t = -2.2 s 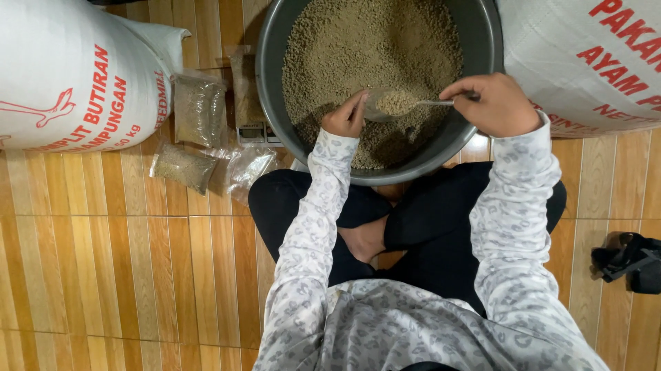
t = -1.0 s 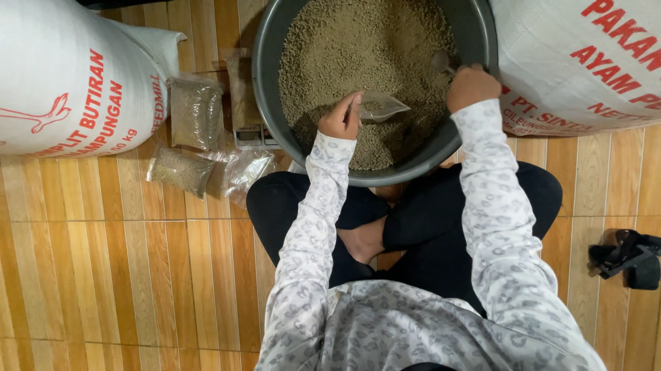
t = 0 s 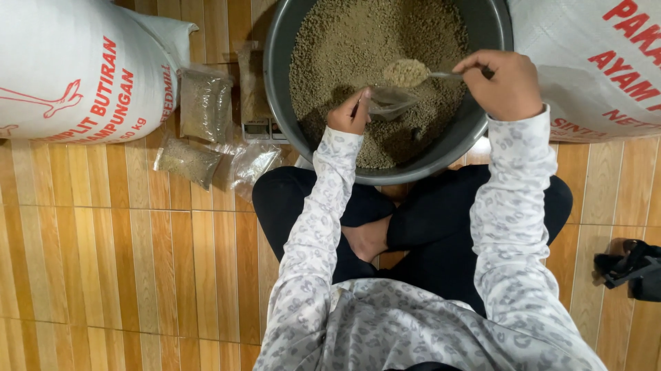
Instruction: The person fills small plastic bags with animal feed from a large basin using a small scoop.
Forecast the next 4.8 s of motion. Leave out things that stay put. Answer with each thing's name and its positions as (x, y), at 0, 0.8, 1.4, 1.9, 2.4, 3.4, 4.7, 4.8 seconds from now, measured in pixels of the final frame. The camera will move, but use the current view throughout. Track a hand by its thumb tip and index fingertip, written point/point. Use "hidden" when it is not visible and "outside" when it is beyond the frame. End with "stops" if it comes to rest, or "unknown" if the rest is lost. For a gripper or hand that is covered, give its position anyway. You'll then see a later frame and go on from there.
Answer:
metal spoon: (426, 74) (400, 80) (423, 88) (404, 81) (416, 77) (450, 72) (416, 67) (412, 76)
left hand: (368, 97)/(368, 88) (356, 92)/(363, 80) (360, 95)/(370, 85) (355, 94)/(365, 88) stops
right hand: (470, 71)/(457, 70) (452, 82)/(430, 77) (433, 93)/(433, 94) (432, 86)/(418, 79) (460, 79)/(446, 76) (484, 83)/(472, 71) (454, 82)/(440, 72) (454, 89)/(438, 79)

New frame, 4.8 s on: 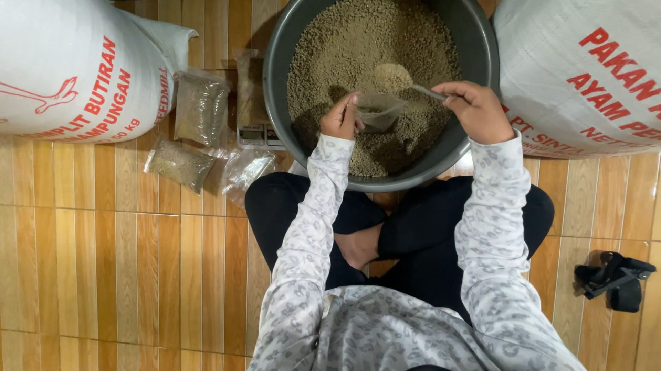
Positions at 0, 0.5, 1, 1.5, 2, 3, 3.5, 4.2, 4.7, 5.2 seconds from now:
metal spoon: (412, 86) (397, 102) (411, 83) (398, 140) (397, 152) (438, 120) (441, 91) (400, 133) (381, 152) (406, 146)
small clear plastic bag: (379, 111) (376, 114) (379, 111) (384, 111) (391, 110) (400, 113) (395, 112) (400, 115) (399, 117) (394, 116)
left hand: (353, 99)/(359, 92) (353, 97)/(353, 84) (356, 101)/(353, 88) (356, 101)/(364, 96) (368, 97)/(377, 92) (384, 96)/(389, 88) (376, 98)/(378, 86) (384, 107)/(386, 92) (379, 103)/(379, 92) (372, 102)/(375, 101)
right hand: (451, 99)/(437, 90) (436, 109)/(420, 100) (453, 101)/(440, 89) (411, 135)/(416, 142) (413, 142)/(403, 144) (485, 127)/(469, 119) (493, 117)/(475, 99) (394, 144)/(399, 146) (398, 142)/(402, 155) (448, 144)/(430, 141)

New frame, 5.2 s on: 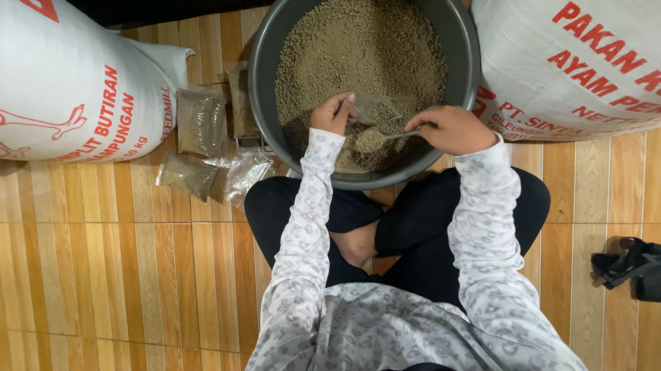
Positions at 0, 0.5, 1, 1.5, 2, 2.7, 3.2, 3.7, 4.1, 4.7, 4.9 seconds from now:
metal spoon: (387, 137) (392, 100) (422, 127) (365, 144) (359, 154) (396, 133) (397, 124) (399, 155) (391, 153) (381, 152) (384, 144)
right hand: (426, 130)/(411, 129) (431, 110)/(413, 97) (456, 127)/(452, 123) (370, 135)/(377, 129) (374, 149)/(371, 149) (431, 134)/(423, 127) (420, 125)/(412, 121) (424, 153)/(423, 150) (373, 149)/(382, 153) (397, 149)/(391, 148) (416, 147)/(407, 141)

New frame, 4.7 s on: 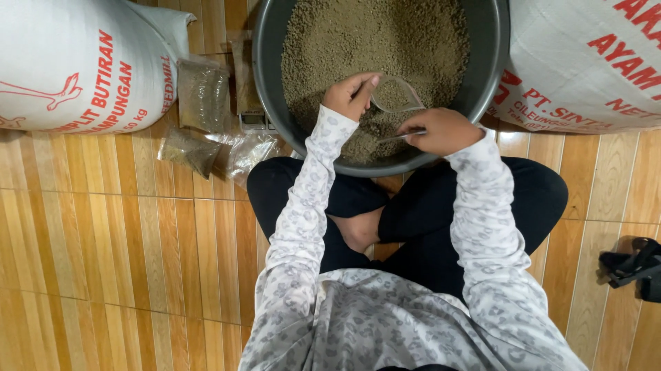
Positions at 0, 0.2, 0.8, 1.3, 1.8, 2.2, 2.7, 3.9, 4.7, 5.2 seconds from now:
metal spoon: (393, 138) (397, 131) (414, 103) (401, 131) (366, 134) (371, 147) (406, 129) (372, 135) (399, 133) (417, 113)
right hand: (411, 136)/(404, 134) (432, 137)/(422, 129) (447, 114)/(437, 109) (425, 135)/(425, 131) (383, 139)/(381, 136) (394, 147)/(384, 143) (442, 136)/(431, 128) (381, 136)/(384, 141) (434, 133)/(421, 130) (440, 121)/(429, 110)

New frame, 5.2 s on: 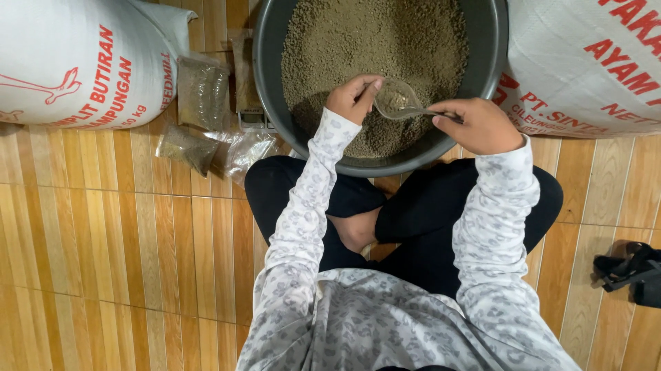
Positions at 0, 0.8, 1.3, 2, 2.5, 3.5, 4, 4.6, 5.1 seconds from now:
metal spoon: (418, 111) (391, 134) (366, 139) (406, 128) (415, 102) hidden hidden (455, 78) (466, 72)
small clear plastic bag: (397, 100) (395, 99) (396, 99) (392, 98) (397, 99) (395, 80) (398, 78) (403, 82) (415, 79)
left hand: (375, 82)/(384, 80) (377, 86)/(381, 81) (376, 86)/(382, 82) (370, 80)/(381, 74) (374, 81)/(383, 80) (384, 59)/(389, 63) (386, 61)/(390, 61) (391, 65)/(387, 61) (383, 68)/(384, 76)
right hand: (442, 119)/(430, 109) (410, 138)/(415, 139) (376, 143)/(371, 140) (437, 135)/(428, 128) (436, 119)/(427, 104) (402, 81)/(398, 82) (401, 84)/(400, 80) (448, 68)/(442, 76) (455, 64)/(451, 71)

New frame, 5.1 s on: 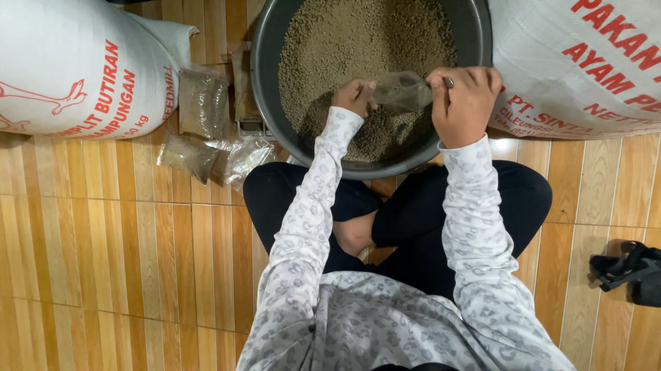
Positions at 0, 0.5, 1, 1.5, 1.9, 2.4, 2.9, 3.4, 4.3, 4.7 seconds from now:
metal spoon: (446, 83) (430, 124) (379, 131) (364, 148) (387, 142) (421, 95) hidden hidden (373, 136) (383, 137)
small clear plastic bag: (401, 92) (390, 92) (395, 93) (391, 91) (390, 95) stops
left hand: (371, 82)/(374, 89) (362, 86)/(366, 84) (367, 88)/(372, 82) (365, 77)/(366, 81) (366, 79)/(367, 76) (364, 82)/(371, 74) (379, 77)/(383, 70) (379, 77)/(382, 71) (370, 73)/(374, 66) (373, 76)/(376, 69)
right hand: (435, 76)/(433, 83) (466, 94)/(456, 102) (400, 137)/(403, 139) (389, 146)/(379, 147) (423, 134)/(411, 134) (470, 107)/(456, 96) (418, 111)/(404, 99) (401, 103)/(398, 94) (389, 112)/(383, 104) (404, 137)/(397, 133)

